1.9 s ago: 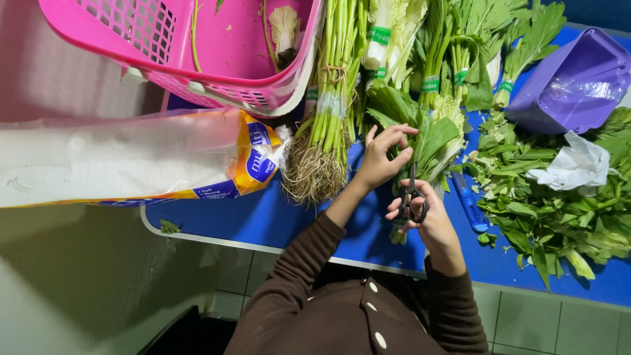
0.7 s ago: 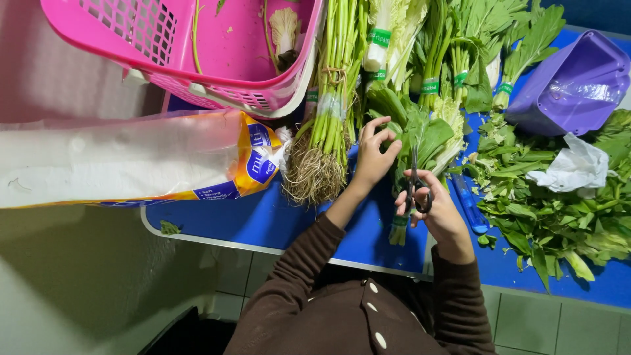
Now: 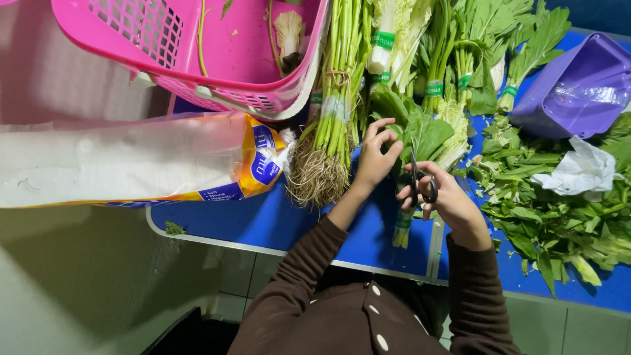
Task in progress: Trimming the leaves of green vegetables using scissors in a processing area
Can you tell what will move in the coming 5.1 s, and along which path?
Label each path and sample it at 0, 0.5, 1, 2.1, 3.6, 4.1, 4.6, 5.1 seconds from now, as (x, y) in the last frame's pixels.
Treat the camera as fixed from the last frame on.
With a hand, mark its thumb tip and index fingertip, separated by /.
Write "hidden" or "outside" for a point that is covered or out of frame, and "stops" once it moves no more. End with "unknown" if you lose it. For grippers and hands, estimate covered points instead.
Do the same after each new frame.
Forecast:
black-handled scissors: (416, 174) (415, 175) (421, 164) (505, 180) (492, 156) (511, 167) (397, 194) (406, 184)
left hand: (400, 144)/(396, 145) (397, 139)/(393, 144) (399, 145)/(397, 147) (420, 149)/(409, 141) (415, 152)/(409, 150) (410, 150)/(403, 140) (397, 135)/(389, 122) (401, 135)/(394, 124)
right hand: (423, 177)/(405, 168) (429, 181)/(404, 170) (425, 170)/(415, 152) (483, 176)/(499, 174) (466, 151)/(489, 148) (520, 171)/(506, 157) (405, 202)/(389, 191) (411, 186)/(399, 177)

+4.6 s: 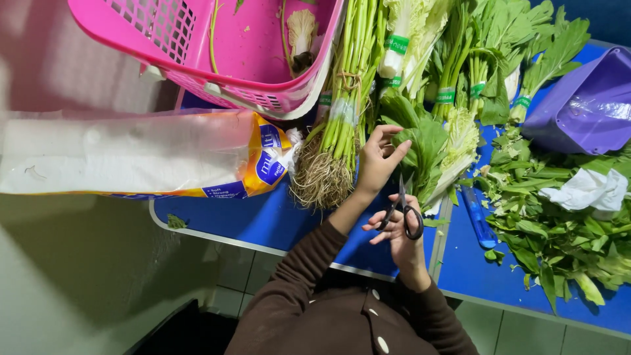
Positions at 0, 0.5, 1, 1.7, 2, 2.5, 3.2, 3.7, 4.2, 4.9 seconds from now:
black-handled scissors: (402, 202) (412, 192) (415, 185) (420, 179) (421, 177) (425, 173) (437, 168) (493, 179) (606, 217) (447, 177)
broad green leaf cutting: hidden hidden hidden hidden hidden hidden hidden (456, 176) (567, 201) (571, 203)
left hand: (406, 142)/(399, 128) (410, 142)/(403, 131) (409, 143)/(403, 133) (408, 145)/(403, 134) (407, 150)/(398, 126) (406, 152)/(413, 132) (405, 155)/(417, 134) (425, 172)/(432, 136) (439, 179)/(435, 149) (406, 148)/(374, 119)
right hand: (410, 210)/(395, 198) (417, 195)/(406, 185) (416, 189)/(410, 179) (424, 184)/(414, 172) (425, 181)/(416, 168) (431, 170)/(418, 160) (439, 172)/(431, 159) (463, 178)/(493, 171) (580, 211)/(618, 215) (429, 179)/(452, 167)

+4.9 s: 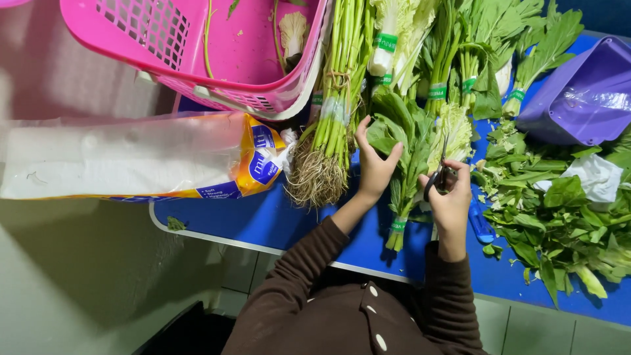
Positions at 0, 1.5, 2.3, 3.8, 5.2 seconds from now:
black-handled scissors: (440, 172) (441, 161) (444, 157) (466, 169) (471, 171)
left hand: (398, 144)/(366, 116) (398, 158)/(414, 159) (395, 158)/(402, 140) (419, 164)/(413, 155) (417, 174)/(442, 165)
right hand: (422, 174)/(445, 162) (423, 164)/(446, 152) (428, 159)/(449, 150) (444, 166)/(468, 159) (449, 169)/(472, 162)

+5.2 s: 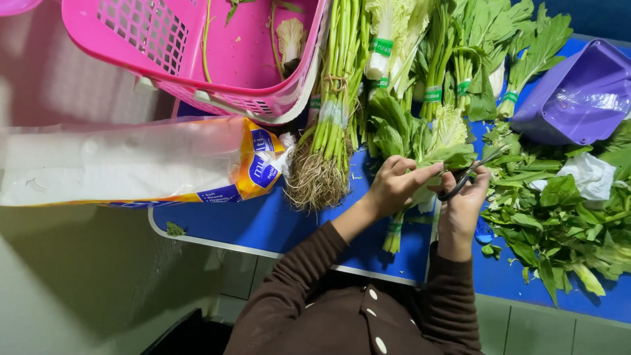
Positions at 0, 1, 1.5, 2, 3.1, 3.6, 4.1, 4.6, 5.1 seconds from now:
black-handled scissors: (468, 172) (472, 178) (439, 180) (435, 181) (450, 172) (456, 184) (423, 216) (421, 230) (417, 223)
banded bunch of leafy greens: (407, 160) (407, 162) (404, 161) (400, 162) (410, 163) (422, 166) (414, 167) stops
left hand: (416, 174)/(440, 165) (401, 152)/(402, 136) (400, 151)/(394, 129) (409, 154)/(405, 136) (418, 169)/(412, 166) (410, 215)/(401, 206) (409, 215)/(404, 209) (398, 209)/(397, 207) (406, 210)/(406, 210)
right hand: (447, 170)/(470, 163) (456, 187)/(473, 164) (421, 190)/(440, 168) (420, 191)/(442, 165) (429, 174)/(450, 164) (437, 186)/(456, 174) (412, 221)/(425, 208) (418, 247)/(427, 226) (419, 237)/(417, 217)

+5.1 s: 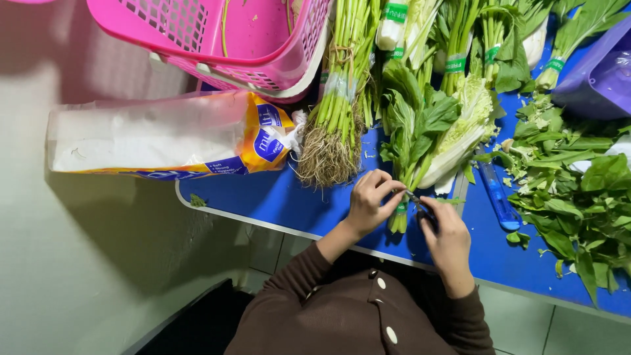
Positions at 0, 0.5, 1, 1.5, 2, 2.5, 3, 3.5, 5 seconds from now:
black-handled scissors: (419, 204) (442, 203) (555, 207) (480, 195) (478, 197) (464, 188) (473, 192) (463, 181) (491, 84)
banded bunch of leafy greens: (410, 140) (411, 138) (407, 138) (403, 138) (452, 131) (431, 139) (428, 143) (425, 141) (417, 132)
left hand: (404, 189)/(403, 188) (419, 204)/(419, 202) (410, 209)/(384, 178) (399, 202)/(383, 167) (399, 208)/(391, 169) (395, 194)/(415, 176) (415, 170)/(403, 161) (423, 104)/(416, 89) (443, 105)/(443, 70)
right hand: (421, 218)/(419, 197) (420, 207)/(442, 192) (534, 202)/(575, 201) (466, 195)/(492, 188) (470, 202)/(488, 190) (451, 193)/(472, 181) (456, 196)/(478, 184) (447, 186)/(469, 173) (459, 88)/(487, 75)

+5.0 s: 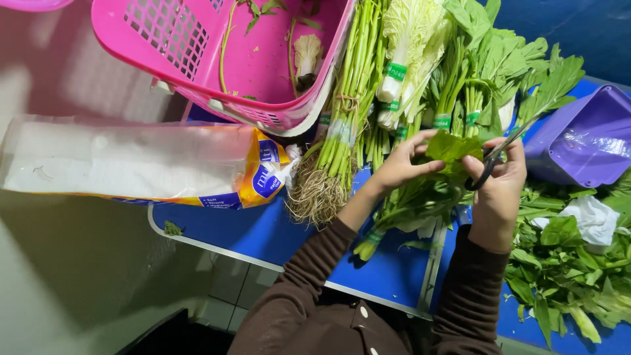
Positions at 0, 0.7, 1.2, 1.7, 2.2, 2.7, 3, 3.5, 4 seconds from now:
black-handled scissors: (493, 158) (492, 197) (492, 194) (491, 194) (490, 193) (488, 199) (484, 194) (479, 194) (478, 190)
left hand: (444, 166)/(443, 132) (444, 160)/(431, 141) (446, 167)/(438, 146) (446, 168)/(439, 147) (446, 170)/(442, 150) (443, 167)/(439, 142) (444, 165)/(440, 145) (445, 167)/(444, 154) (443, 164)/(442, 148)
right hand: (465, 156)/(489, 149) (493, 216)/(493, 184) (491, 206)/(492, 176) (490, 211)/(490, 165) (489, 206)/(490, 156) (493, 219)/(487, 160) (491, 217)/(482, 156) (473, 208)/(477, 148) (470, 208)/(478, 156)

